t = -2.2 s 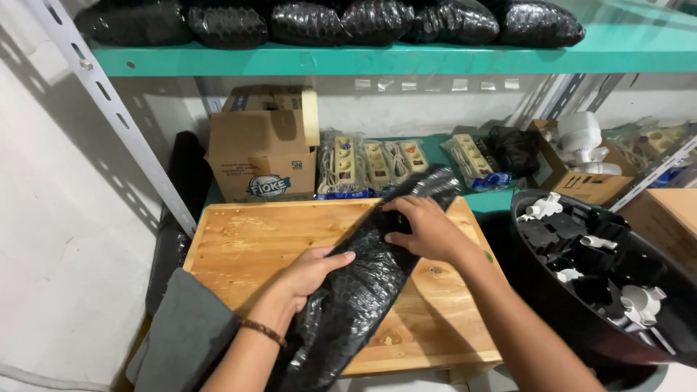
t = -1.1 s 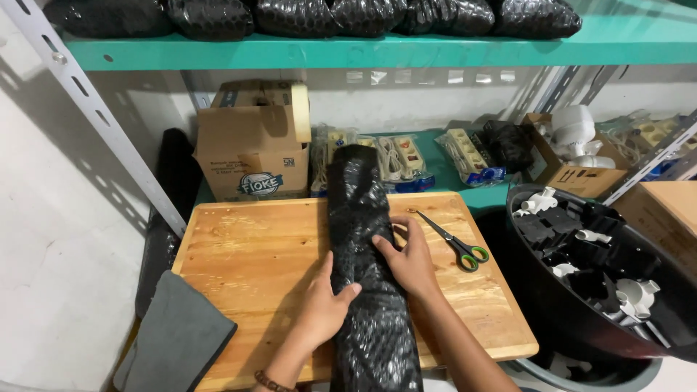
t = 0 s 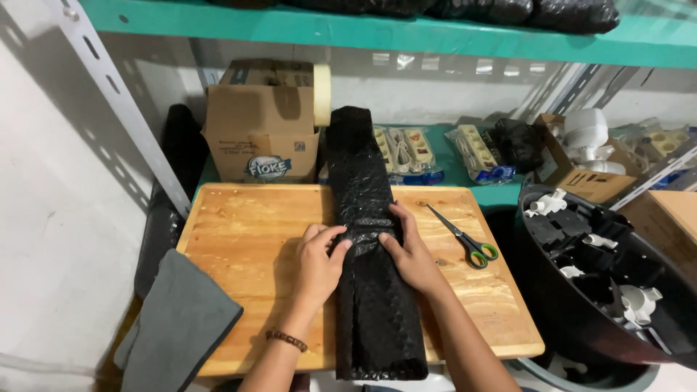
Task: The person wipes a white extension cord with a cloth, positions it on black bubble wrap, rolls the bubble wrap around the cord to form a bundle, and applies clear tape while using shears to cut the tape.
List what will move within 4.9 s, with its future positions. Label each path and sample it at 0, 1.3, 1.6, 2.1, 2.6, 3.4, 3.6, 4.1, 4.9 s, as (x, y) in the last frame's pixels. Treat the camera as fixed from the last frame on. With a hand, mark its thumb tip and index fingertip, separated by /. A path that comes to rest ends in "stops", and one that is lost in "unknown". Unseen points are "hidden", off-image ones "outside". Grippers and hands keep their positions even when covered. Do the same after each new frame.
left hand: (348, 243)/(345, 231) (357, 288)/(352, 284) (355, 309)/(355, 299) (358, 320)/(356, 312) (335, 347)/(353, 330) (349, 339)/(361, 331) (346, 331)/(361, 322) (347, 334)/(360, 324) (338, 313)/(352, 298)
right hand: (381, 235)/(389, 204) (369, 314)/(355, 300) (364, 322)/(358, 305) (361, 335)/(360, 332) (371, 346)/(363, 336) (409, 317)/(385, 316) (439, 315)/(419, 303) (428, 325)/(405, 318) (415, 299)/(398, 294)

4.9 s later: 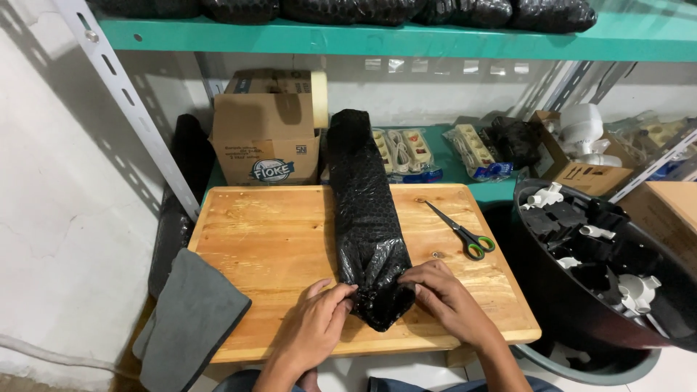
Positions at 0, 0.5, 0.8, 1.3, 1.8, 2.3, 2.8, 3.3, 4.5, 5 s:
black bubble wrap bundle: (367, 223) (369, 234) (371, 234) (370, 234) (369, 234) (368, 235) (367, 233) (367, 232) (365, 207) (364, 200)
left hand: (341, 304)/(355, 290) (349, 318)/(364, 316) (352, 323)/(365, 322) (354, 324)/(365, 323) (354, 326)/(366, 323) (355, 326)/(366, 322) (355, 324)/(366, 323) (356, 324)/(367, 322) (358, 274)/(351, 261) (363, 246)/(355, 252)
right hand: (413, 287)/(398, 284) (430, 326)/(406, 333) (427, 327)/(413, 338) (392, 314)/(390, 307) (397, 285)/(412, 277) (404, 273)/(415, 260) (397, 297)/(394, 281) (389, 315)/(388, 287) (398, 251)/(405, 268) (401, 227)/(398, 236)

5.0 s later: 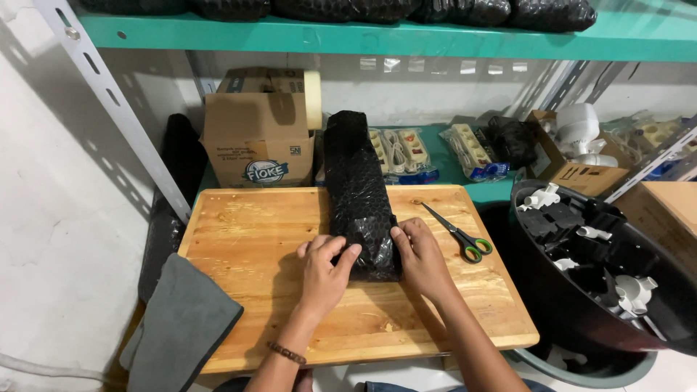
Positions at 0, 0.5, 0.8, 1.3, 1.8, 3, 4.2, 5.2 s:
black bubble wrap bundle: (359, 200) (360, 191) (359, 189) (359, 188) (359, 189) (367, 228) (364, 230) (376, 237)
left hand: (358, 248)/(350, 253) (353, 212)/(349, 225) (349, 203)/(345, 217) (345, 201)/(347, 219) (344, 202)/(348, 216) (342, 228)/(337, 229) (372, 253)/(345, 234) (369, 261)/(356, 229)
right hand: (397, 228)/(394, 238) (392, 202)/(389, 210) (385, 194)/(382, 202) (381, 191)/(382, 203) (381, 190)/(386, 200) (377, 244)/(412, 205) (382, 244)/(367, 228) (381, 263)/(378, 242)

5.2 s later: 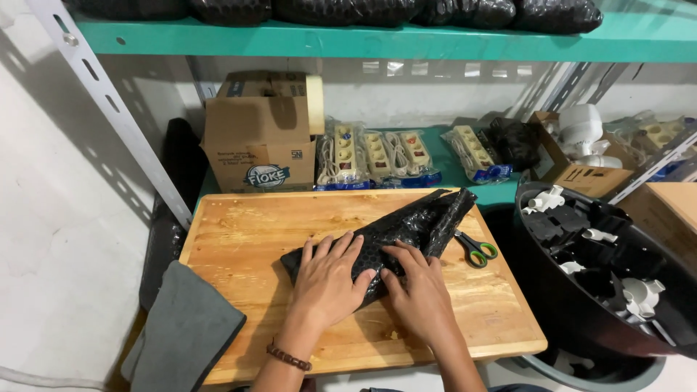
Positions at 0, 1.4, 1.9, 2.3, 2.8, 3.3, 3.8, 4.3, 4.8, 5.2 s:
clear tape piece: (370, 68) (370, 68) (377, 65) (371, 64) (379, 237) (382, 260) (385, 270) stops
right hand: (386, 271)/(383, 249) (376, 76)/(372, 82) (376, 66)/(379, 79) (375, 73)/(378, 85) (380, 243)/(381, 253) (392, 272)/(396, 292) (392, 279)/(397, 298) (389, 276)/(394, 300) stops

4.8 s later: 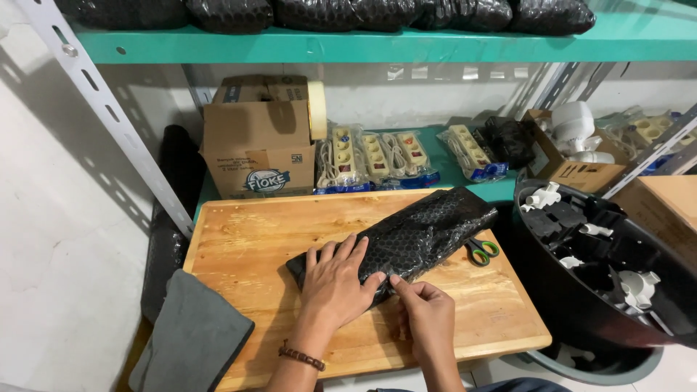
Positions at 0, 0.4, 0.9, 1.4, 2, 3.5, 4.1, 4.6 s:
black bubble wrap bundle: (394, 244) (394, 244) (394, 244) (395, 244) (396, 243) (396, 246) (382, 241) (380, 243)
left hand: (382, 272)/(364, 238) (381, 271)/(365, 238) (390, 267)/(364, 236) (382, 265)/(365, 237) (391, 262)/(359, 235) (384, 259)/(358, 234) (392, 257)/(370, 268) (365, 262)/(365, 280)
right hand: (392, 275)/(403, 302) (390, 275)/(402, 302) (389, 271)/(400, 304) (389, 280)/(397, 302) (389, 288)/(395, 302) (394, 293)/(395, 292) (394, 285)/(404, 258) (355, 298)/(408, 244)

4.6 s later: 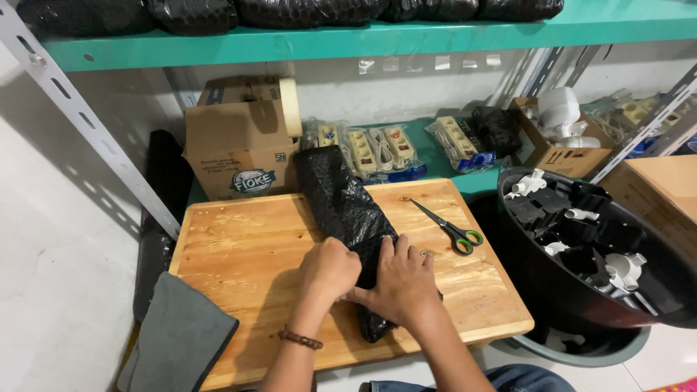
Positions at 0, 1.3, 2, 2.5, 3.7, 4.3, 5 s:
black bubble wrap bundle: (360, 236) (333, 247) (321, 248) (317, 244) (322, 247) (330, 245) (330, 247)
clear tape piece: (366, 65) (366, 65) (366, 65) (365, 65) (381, 172) (384, 232) (385, 236)
left hand: (345, 256)/(346, 274) (380, 259)/(382, 228) (380, 251)/(378, 226) (377, 243)/(375, 220) (380, 249)/(376, 223) (377, 250)/(376, 227) (377, 253)/(381, 221)
right hand: (338, 292)/(390, 237) (410, 241)/(370, 207) (372, 139)/(371, 139) (367, 64)/(365, 74) (384, 173)/(389, 181) (391, 239)/(388, 244) (388, 240)/(394, 250)

